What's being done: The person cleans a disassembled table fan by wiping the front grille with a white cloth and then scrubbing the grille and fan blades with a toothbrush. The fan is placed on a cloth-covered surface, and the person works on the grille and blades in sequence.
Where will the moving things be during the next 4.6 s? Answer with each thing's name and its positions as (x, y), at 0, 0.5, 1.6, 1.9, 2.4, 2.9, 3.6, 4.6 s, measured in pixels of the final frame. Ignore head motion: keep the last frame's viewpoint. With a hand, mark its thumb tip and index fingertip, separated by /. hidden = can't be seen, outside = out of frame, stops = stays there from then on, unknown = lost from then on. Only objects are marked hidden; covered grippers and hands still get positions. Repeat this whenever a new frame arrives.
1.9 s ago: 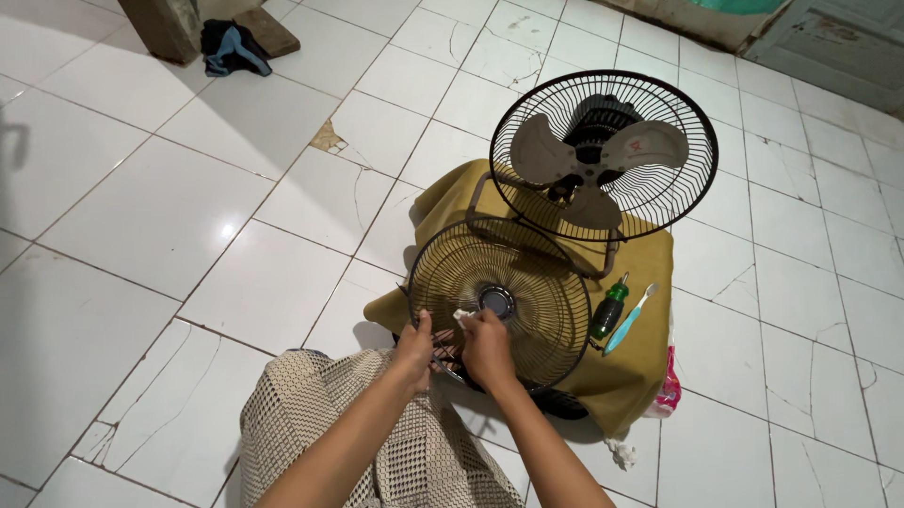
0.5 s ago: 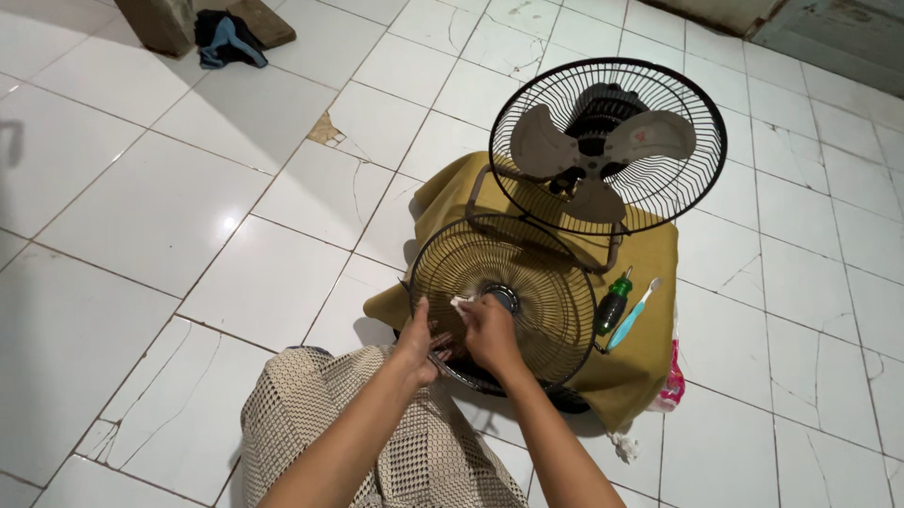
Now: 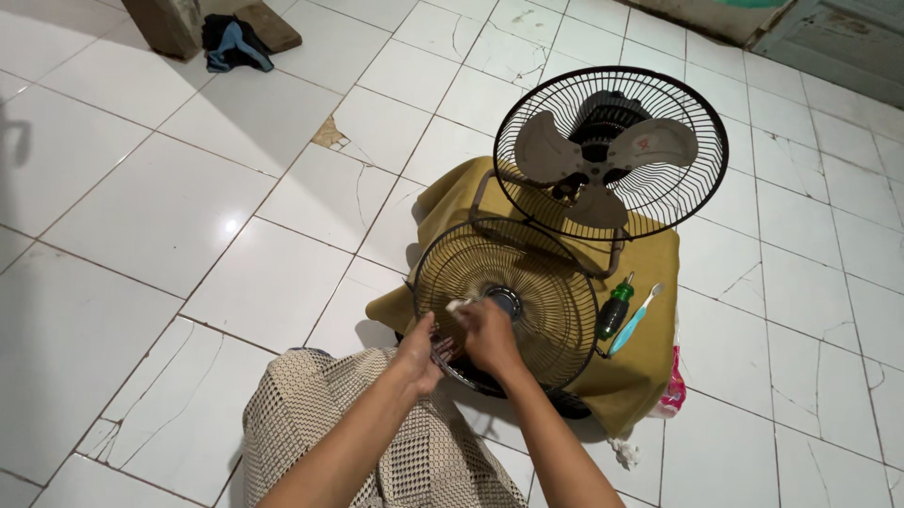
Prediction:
small white wiping cloth: (456, 306) (510, 297) (458, 330) (484, 309) (484, 303) (474, 291) (446, 336) (480, 312)
left hand: (428, 317)/(450, 326) (433, 321)/(449, 328) (435, 329)/(426, 313) (435, 328)/(433, 318) (434, 322)/(435, 320) (431, 321)/(429, 317) (425, 318)/(448, 330) (415, 296)/(429, 321)
right hand: (465, 326)/(457, 310) (514, 313)/(500, 297) (465, 342)/(457, 333) (483, 321)/(481, 311) (488, 314)/(482, 301) (474, 300)/(469, 292) (459, 347)/(451, 335) (480, 321)/(480, 312)

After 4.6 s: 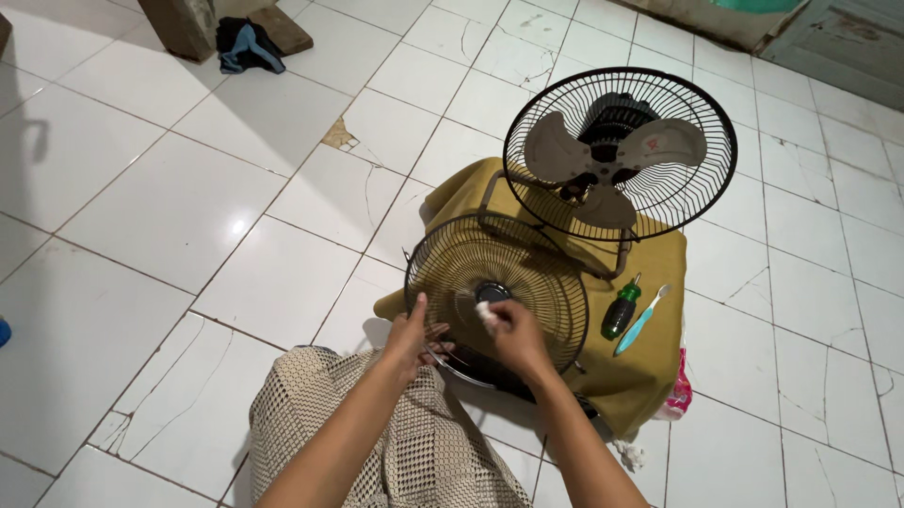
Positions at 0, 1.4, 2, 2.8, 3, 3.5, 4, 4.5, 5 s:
small white wiping cloth: (486, 312) (475, 304) (460, 316) (460, 290) (454, 292) (456, 283) (481, 311) (468, 294) (464, 327)
left hand: (422, 295)/(435, 320) (431, 300)/(436, 297) (433, 301)/(438, 309) (432, 302)/(434, 309) (431, 306)/(434, 314) (434, 305)/(435, 316) (436, 306)/(436, 314) (439, 303)/(442, 308) (431, 283)/(429, 287)
right hand: (485, 320)/(486, 312) (475, 314)/(476, 307) (468, 328)/(464, 319) (454, 294)/(455, 292) (454, 296)/(455, 295) (453, 282)/(455, 282) (488, 325)/(485, 319) (481, 309)/(474, 305) (474, 333)/(471, 327)

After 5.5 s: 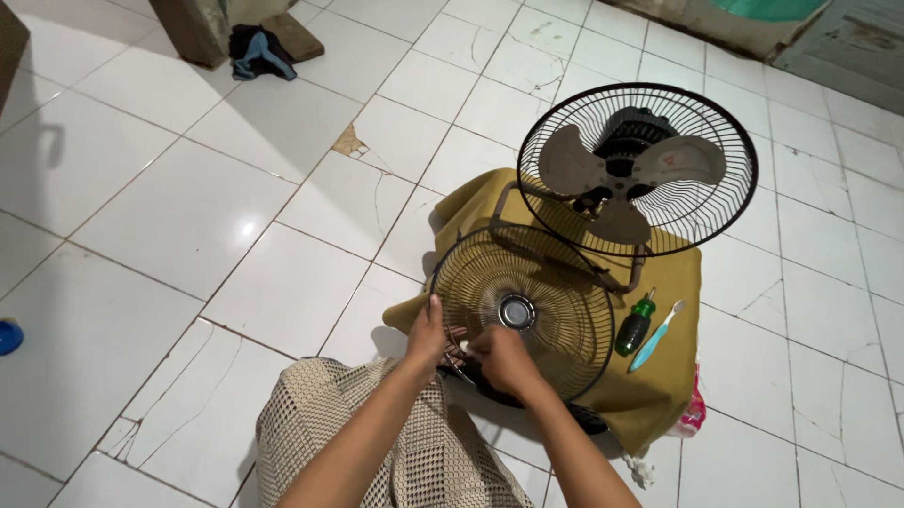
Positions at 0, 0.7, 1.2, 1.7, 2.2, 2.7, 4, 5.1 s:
black wire front fan grille: (520, 313) (520, 313) (516, 312) (518, 313) (518, 314) (521, 315) (514, 308) (506, 301)
small white wiping cloth: (465, 346) (451, 352) (454, 355) (491, 311) (464, 340) (467, 350) (459, 324) (461, 336)
left hand: (433, 292)/(434, 293) (426, 290)/(438, 294) (426, 294)/(427, 305) (440, 317)/(437, 312) (438, 317)/(433, 309) (441, 307)/(436, 298) (443, 327)/(436, 314) (425, 309)/(429, 301)
right hand: (477, 348)/(471, 340) (460, 362)/(457, 353) (463, 365)/(460, 356) (504, 326)/(493, 311) (482, 343)/(475, 334) (485, 349)/(479, 339) (465, 335)/(460, 328) (477, 347)/(467, 343)

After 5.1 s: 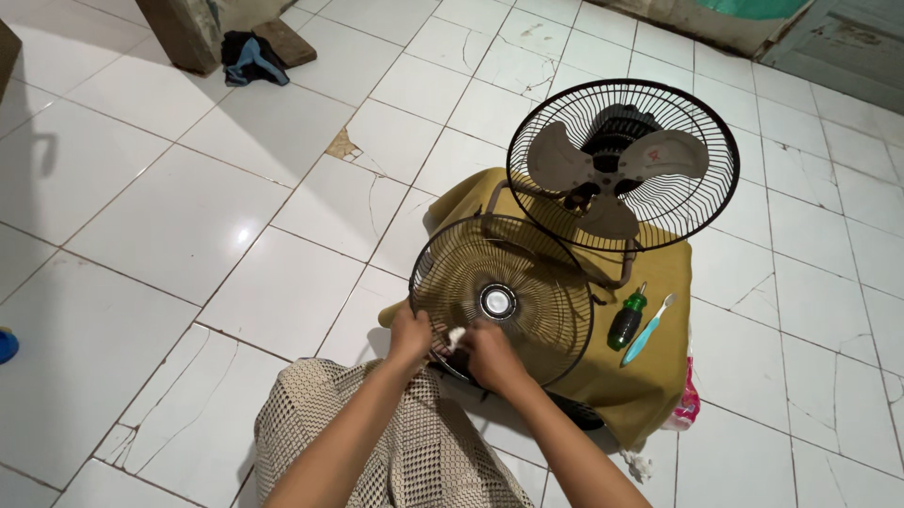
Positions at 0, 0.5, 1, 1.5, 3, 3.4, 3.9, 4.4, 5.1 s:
black wire front fan grille: (500, 301) (522, 312) (521, 312) (518, 312) (524, 310) (521, 311) (523, 311) (519, 313) (512, 311)
small white wiping cloth: (456, 336) (474, 304) (449, 332) (453, 351) (479, 290) (490, 300) (476, 341) (492, 311) (465, 346)
left hand: (421, 310)/(425, 302) (439, 293)/(445, 302) (432, 299)/(437, 294) (437, 301)/(433, 286) (434, 296)/(462, 310) (426, 307)/(456, 320) (454, 315)/(468, 325) (443, 301)/(452, 308) (434, 310)/(434, 304)
right hand: (473, 347)/(462, 342) (483, 309)/(480, 301) (456, 333)/(454, 325) (468, 361)/(464, 353) (487, 303)/(478, 293) (485, 317)/(483, 311) (479, 346)/(480, 339) (498, 319)/(491, 312) (477, 363)/(471, 353)

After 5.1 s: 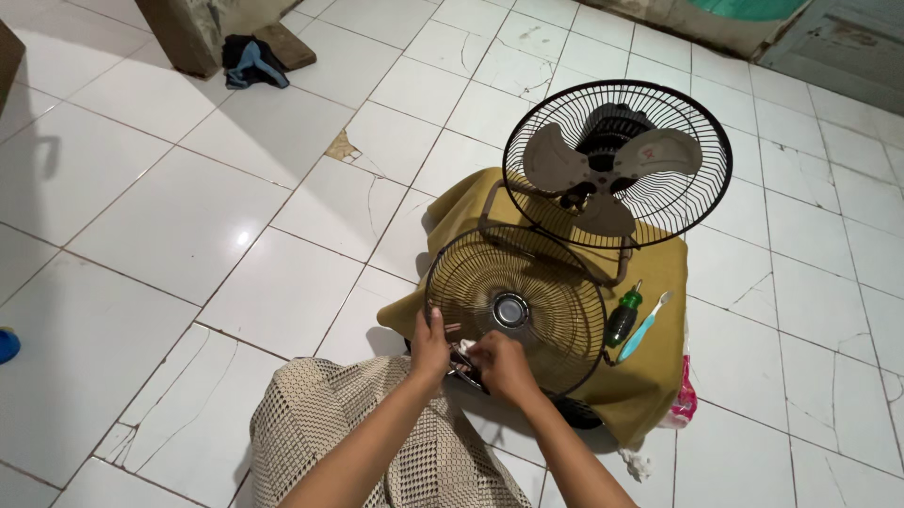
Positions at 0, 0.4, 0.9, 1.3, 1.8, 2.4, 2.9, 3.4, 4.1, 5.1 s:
small white wiping cloth: (466, 346) (487, 361) (493, 362) (475, 345) (510, 347) (515, 367) (486, 343) (517, 339) (476, 333) (477, 370)
left hand: (435, 310)/(436, 305) (436, 307)/(439, 304) (434, 310)/(437, 307) (435, 305)/(441, 306) (427, 296)/(440, 300) (429, 295)/(441, 301) (450, 281)/(452, 283) (429, 294)/(458, 305) (445, 323)/(457, 322) (439, 317)/(448, 314)
right hand: (477, 362)/(472, 353) (487, 361)/(484, 357) (512, 376)/(498, 370) (480, 360)/(474, 352) (520, 357)/(514, 340) (520, 371)/(513, 365) (490, 352)/(489, 347) (513, 351)/(517, 333) (477, 345)/(473, 336) (481, 375)/(477, 365)

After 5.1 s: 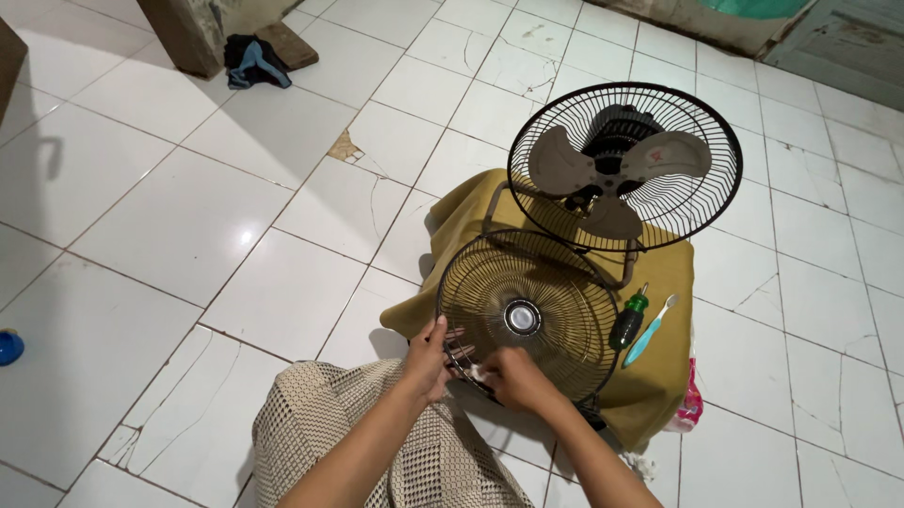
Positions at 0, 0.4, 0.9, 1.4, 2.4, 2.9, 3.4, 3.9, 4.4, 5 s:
small white wiping cloth: (480, 371) (453, 301) (462, 333) (500, 246) (505, 292) (508, 318) (503, 326) (477, 334) (474, 323) (480, 340)
left hand: (441, 318)/(450, 315) (443, 318)/(452, 313) (444, 318)/(448, 314) (440, 317)/(450, 313) (459, 325)/(457, 320) (458, 328)/(467, 329) (449, 326)/(467, 333) (452, 323)/(461, 333) (452, 323)/(464, 344) (449, 292)/(465, 317)
right hand: (484, 376)/(480, 367) (455, 296)/(454, 296) (466, 337)/(466, 333) (500, 245)/(501, 243) (473, 349)/(464, 339) (517, 332)/(503, 320) (510, 338)/(501, 329) (482, 341)/(477, 335) (473, 326)/(470, 324) (482, 349)/(479, 342)

